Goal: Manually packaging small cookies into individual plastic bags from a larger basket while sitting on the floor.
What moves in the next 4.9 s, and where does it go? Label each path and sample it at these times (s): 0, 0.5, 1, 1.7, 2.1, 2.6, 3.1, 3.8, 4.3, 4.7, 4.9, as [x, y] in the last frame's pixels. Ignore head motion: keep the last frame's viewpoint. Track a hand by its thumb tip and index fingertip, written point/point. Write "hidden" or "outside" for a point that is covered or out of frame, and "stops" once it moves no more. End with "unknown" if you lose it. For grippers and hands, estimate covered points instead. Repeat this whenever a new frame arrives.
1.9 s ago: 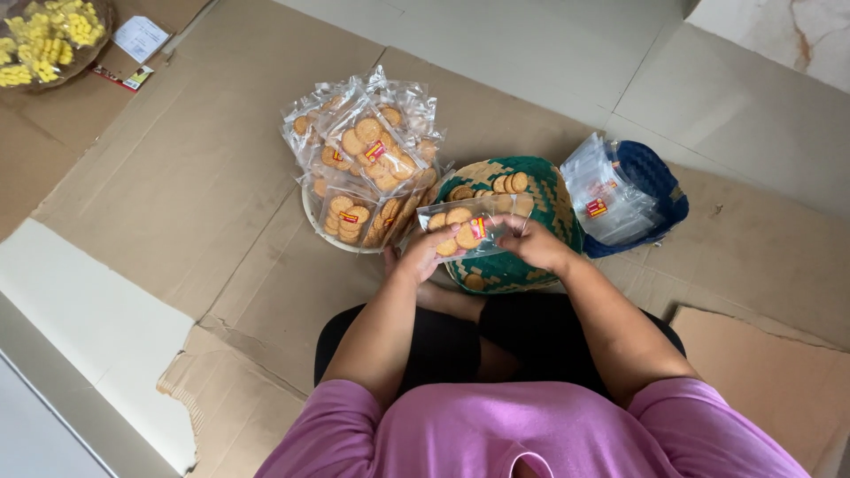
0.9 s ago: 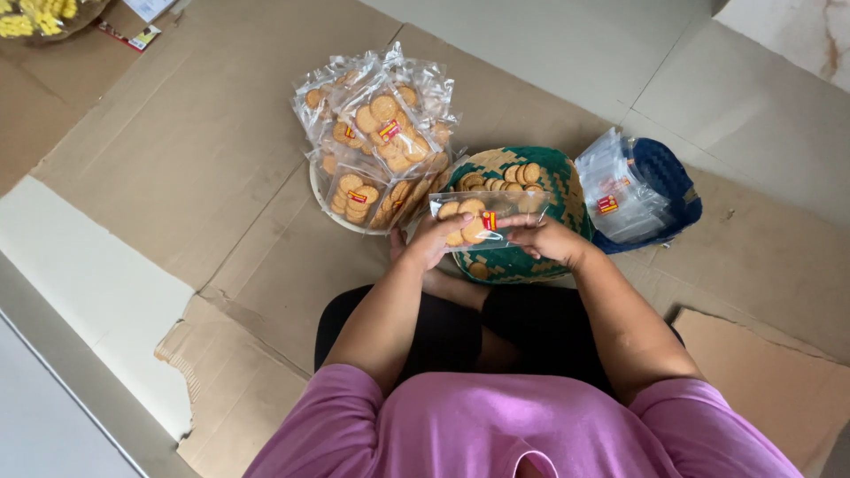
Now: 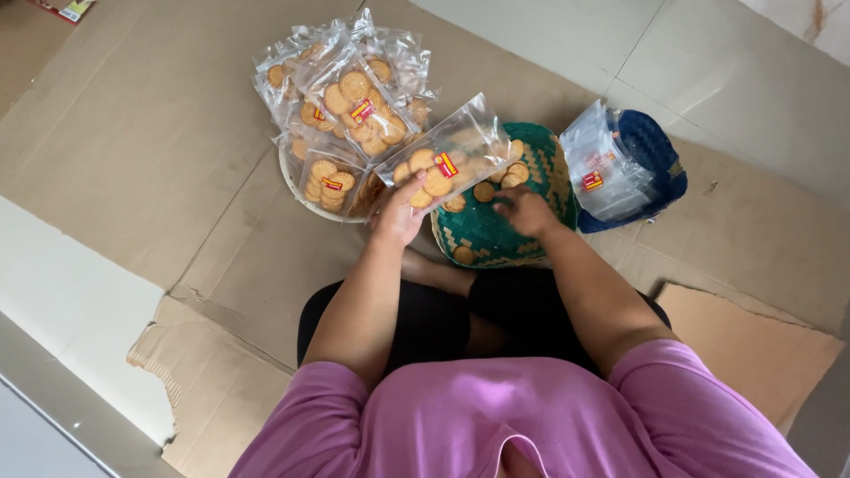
clear plastic cookie bag with red label: [444, 158] [443, 156] [446, 165] [442, 170] [447, 176] [458, 186] [461, 189] [465, 192] [466, 190] [454, 169] [466, 177]
round golden cookie: [483, 193] [481, 193] [496, 181] [521, 160] [540, 145] [510, 164] [477, 190] [478, 185] [470, 182] [460, 165] [475, 171]
left hand: [427, 170]/[426, 170] [416, 168]/[422, 169] [422, 174]/[425, 175] [423, 176]/[423, 176] [426, 181]/[425, 180] [435, 186]/[435, 185] [442, 193]/[440, 192] [452, 198]/[444, 192] [457, 201]/[446, 195] [435, 185]/[430, 185] [445, 190]/[442, 190]
right hand: [495, 205]/[494, 193] [483, 226]/[479, 198] [488, 205]/[489, 186] [529, 158]/[527, 152] [549, 153]/[556, 142] [521, 166]/[530, 154] [489, 208]/[489, 176] [489, 193]/[489, 187] [483, 189]/[486, 184] [505, 184]/[505, 180] [458, 229]/[465, 213]

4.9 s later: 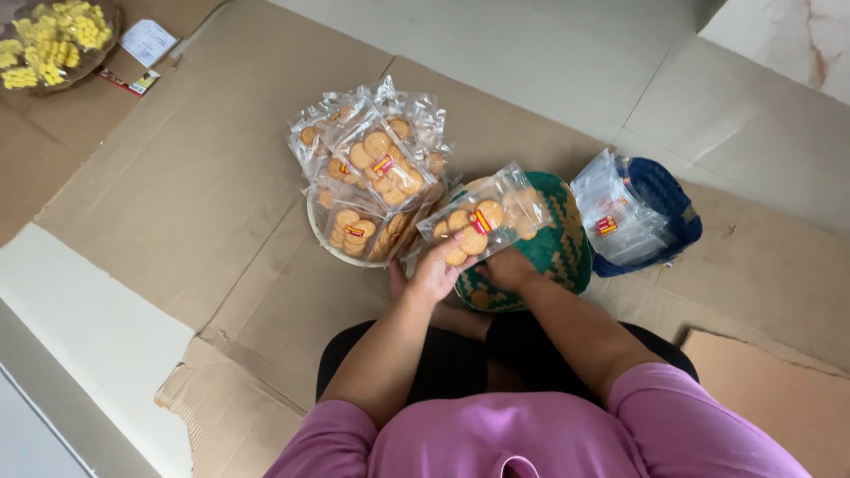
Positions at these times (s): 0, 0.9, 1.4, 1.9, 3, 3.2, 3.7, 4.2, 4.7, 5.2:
clear plastic cookie bag with red label: [481, 219] [475, 214] [469, 212] [475, 221] [484, 238] [483, 242] [500, 252] [502, 268] [488, 243] [489, 242]
round golden cookie: [489, 214] [482, 208] [479, 209] [485, 217] [482, 231] [483, 233] [497, 242] hidden hidden hidden
round golden cookie: hidden hidden [561, 192] [530, 203] [505, 242] [501, 249] [516, 250] [518, 264] hidden hidden
left hand: [461, 231]/[459, 231] [455, 225]/[457, 224] [450, 225]/[449, 222] [459, 230]/[453, 229] [472, 247]/[463, 238] [472, 247]/[463, 235] [459, 232]/[480, 243] [498, 291]/[482, 280] [489, 265]/[484, 249] [492, 259]/[488, 242]
right hand: [476, 269]/[482, 253] [487, 256]/[501, 250] [563, 200]/[565, 185] [535, 201]/[542, 188] [503, 233]/[503, 234] [497, 243]/[500, 244] [514, 248]/[513, 234] [510, 263]/[513, 254] [501, 228]/[507, 221] [500, 244]/[510, 233]

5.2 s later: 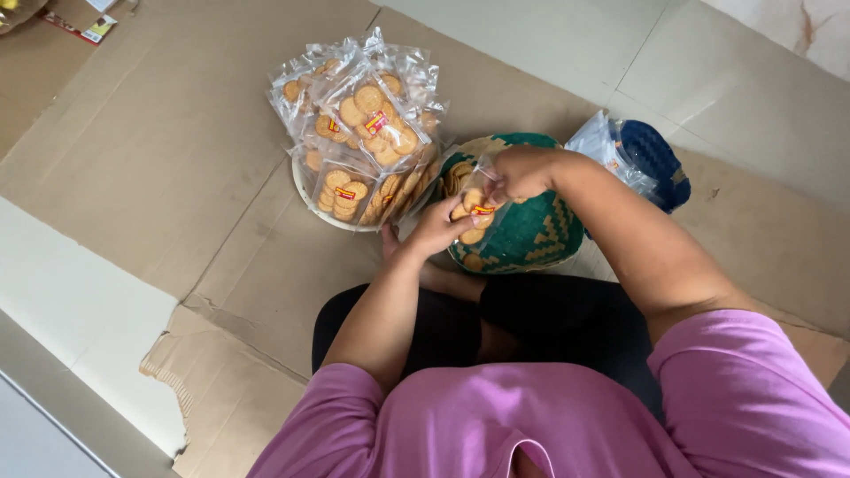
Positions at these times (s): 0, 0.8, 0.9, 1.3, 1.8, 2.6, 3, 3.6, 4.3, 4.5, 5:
clear plastic cookie bag with red label: [479, 206] [473, 201] [473, 202] [471, 202] [448, 183] [442, 183] [449, 185] [449, 193] [447, 193] [448, 195] [445, 201]
left hand: [483, 224]/[478, 206] [478, 216]/[475, 205] [479, 217]/[475, 206] [480, 211]/[475, 203] [456, 190]/[455, 185] [441, 184]/[441, 179] [449, 185]/[447, 181] [449, 185]/[450, 184] [449, 189]/[447, 187] [448, 189]/[446, 188] [448, 197]/[445, 192]
right hand: [492, 207]/[501, 196] [482, 181]/[486, 175] [484, 185]/[486, 177] [477, 178]/[472, 184] [532, 122]/[535, 122] [514, 223]/[512, 199] [516, 227]/[513, 206] [510, 239]/[504, 221] [513, 227]/[510, 224] [516, 226]/[510, 222] [514, 209]/[512, 202]

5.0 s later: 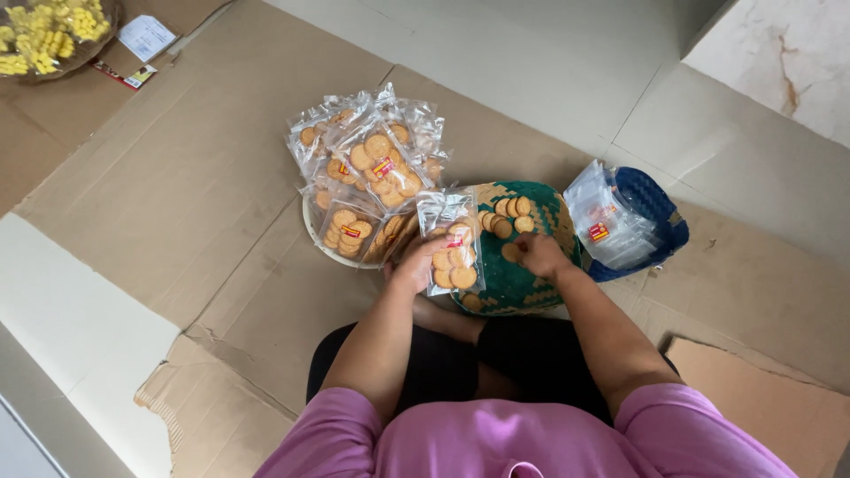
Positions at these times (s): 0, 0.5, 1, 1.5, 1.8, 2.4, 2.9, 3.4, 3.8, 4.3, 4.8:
clear plastic cookie bag with red label: [450, 243] [448, 235] [482, 264] [477, 272] [489, 275] [470, 257] [457, 250] stops
round golden cookie: [511, 252] [523, 214] [511, 212] [487, 252] [489, 258] [460, 239] [446, 234] stops
round golden cookie: [528, 255] [528, 255] [528, 255] [528, 255] [528, 255] [528, 255] [520, 258] [524, 251] [527, 245] [522, 230] [533, 224]
left hand: [453, 239]/[450, 234] [450, 234]/[452, 230] [485, 272]/[490, 250] [482, 278]/[484, 263] [491, 283]/[492, 270] [474, 247]/[475, 249] [455, 240]/[454, 238] stops
right hand: [516, 254]/[514, 247] [536, 214]/[534, 206] [517, 218]/[524, 201] [490, 261]/[494, 247] [495, 257]/[497, 245] [520, 207]/[520, 195] [518, 269]/[526, 249] [511, 270]/[512, 258] [531, 246]/[535, 240] [527, 233]/[525, 226] [533, 228]/[532, 220]

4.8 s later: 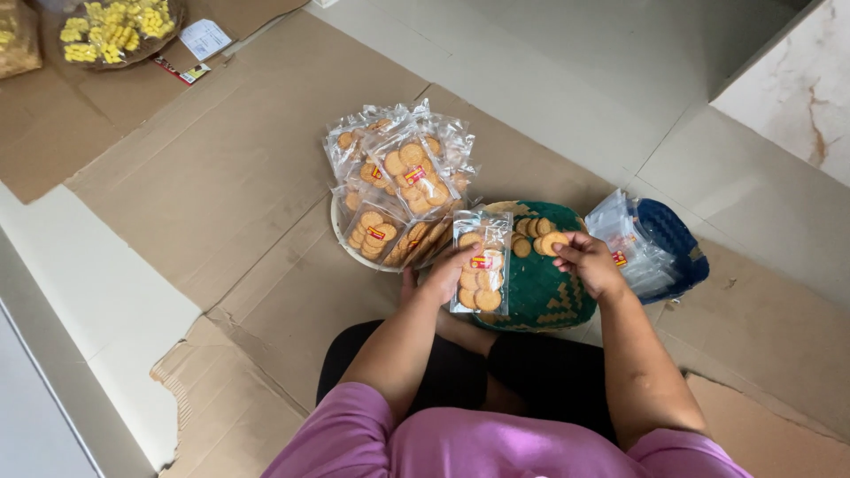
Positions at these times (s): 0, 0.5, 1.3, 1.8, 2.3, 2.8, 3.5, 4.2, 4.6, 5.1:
clear plastic cookie bag with red label: [481, 263] [481, 257] [483, 268] [495, 280] [495, 284] [487, 291] [496, 297] [487, 299] stops
round golden cookie: [469, 242] [469, 237] [475, 251] [489, 265] [492, 269] stops
round golden cookie: [555, 244] [544, 250] [547, 238] [550, 240] [525, 252] [517, 280] [519, 285] [516, 292] stops
left hand: [477, 246]/[476, 246] [478, 238]/[480, 243] [481, 255]/[479, 252] [500, 274]/[502, 264] [502, 285]/[506, 269] [497, 293]/[501, 280] [505, 301]/[507, 280] [504, 297]/[505, 274] [495, 295]/[503, 257] [504, 287]/[504, 263]
right hand: [554, 247]/[554, 240] [546, 256]/[547, 248] [550, 239]/[557, 227] [556, 237]/[558, 228] [527, 256]/[531, 242] [517, 287]/[514, 276] [521, 278]/[523, 272] [509, 285]/[515, 280] [516, 277]/[520, 268] [514, 283]/[516, 277]

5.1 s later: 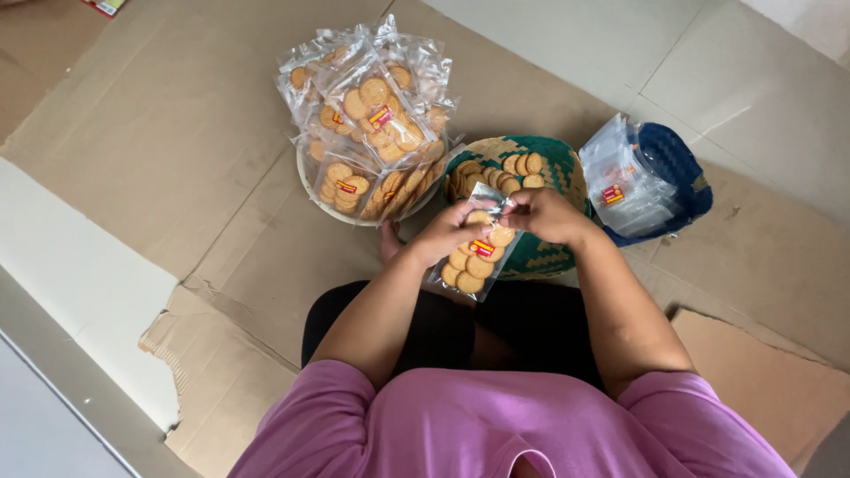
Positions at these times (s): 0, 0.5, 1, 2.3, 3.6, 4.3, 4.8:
clear plastic cookie bag with red label: [477, 244] [484, 249] [488, 237] [495, 251] [507, 223] [492, 195] [486, 166]
round golden cookie: [478, 222] [478, 234] [477, 222] [482, 234] [495, 205] [477, 174] [467, 151]
round golden cookie: [501, 234] [500, 236] [502, 223] [506, 233] [519, 205] [504, 171] [498, 145]
left hand: [492, 234]/[492, 207] [489, 220]/[487, 211] [475, 205]/[470, 205] [489, 214]/[479, 219] [504, 229]/[504, 217] [476, 192]/[481, 186] [468, 183]/[468, 167]
right hand: [504, 228]/[506, 220] [500, 227]/[507, 208] [515, 207]/[518, 212] [499, 208]/[509, 216] [528, 176]/[526, 194] [516, 182]/[504, 194] [487, 203]/[490, 196]

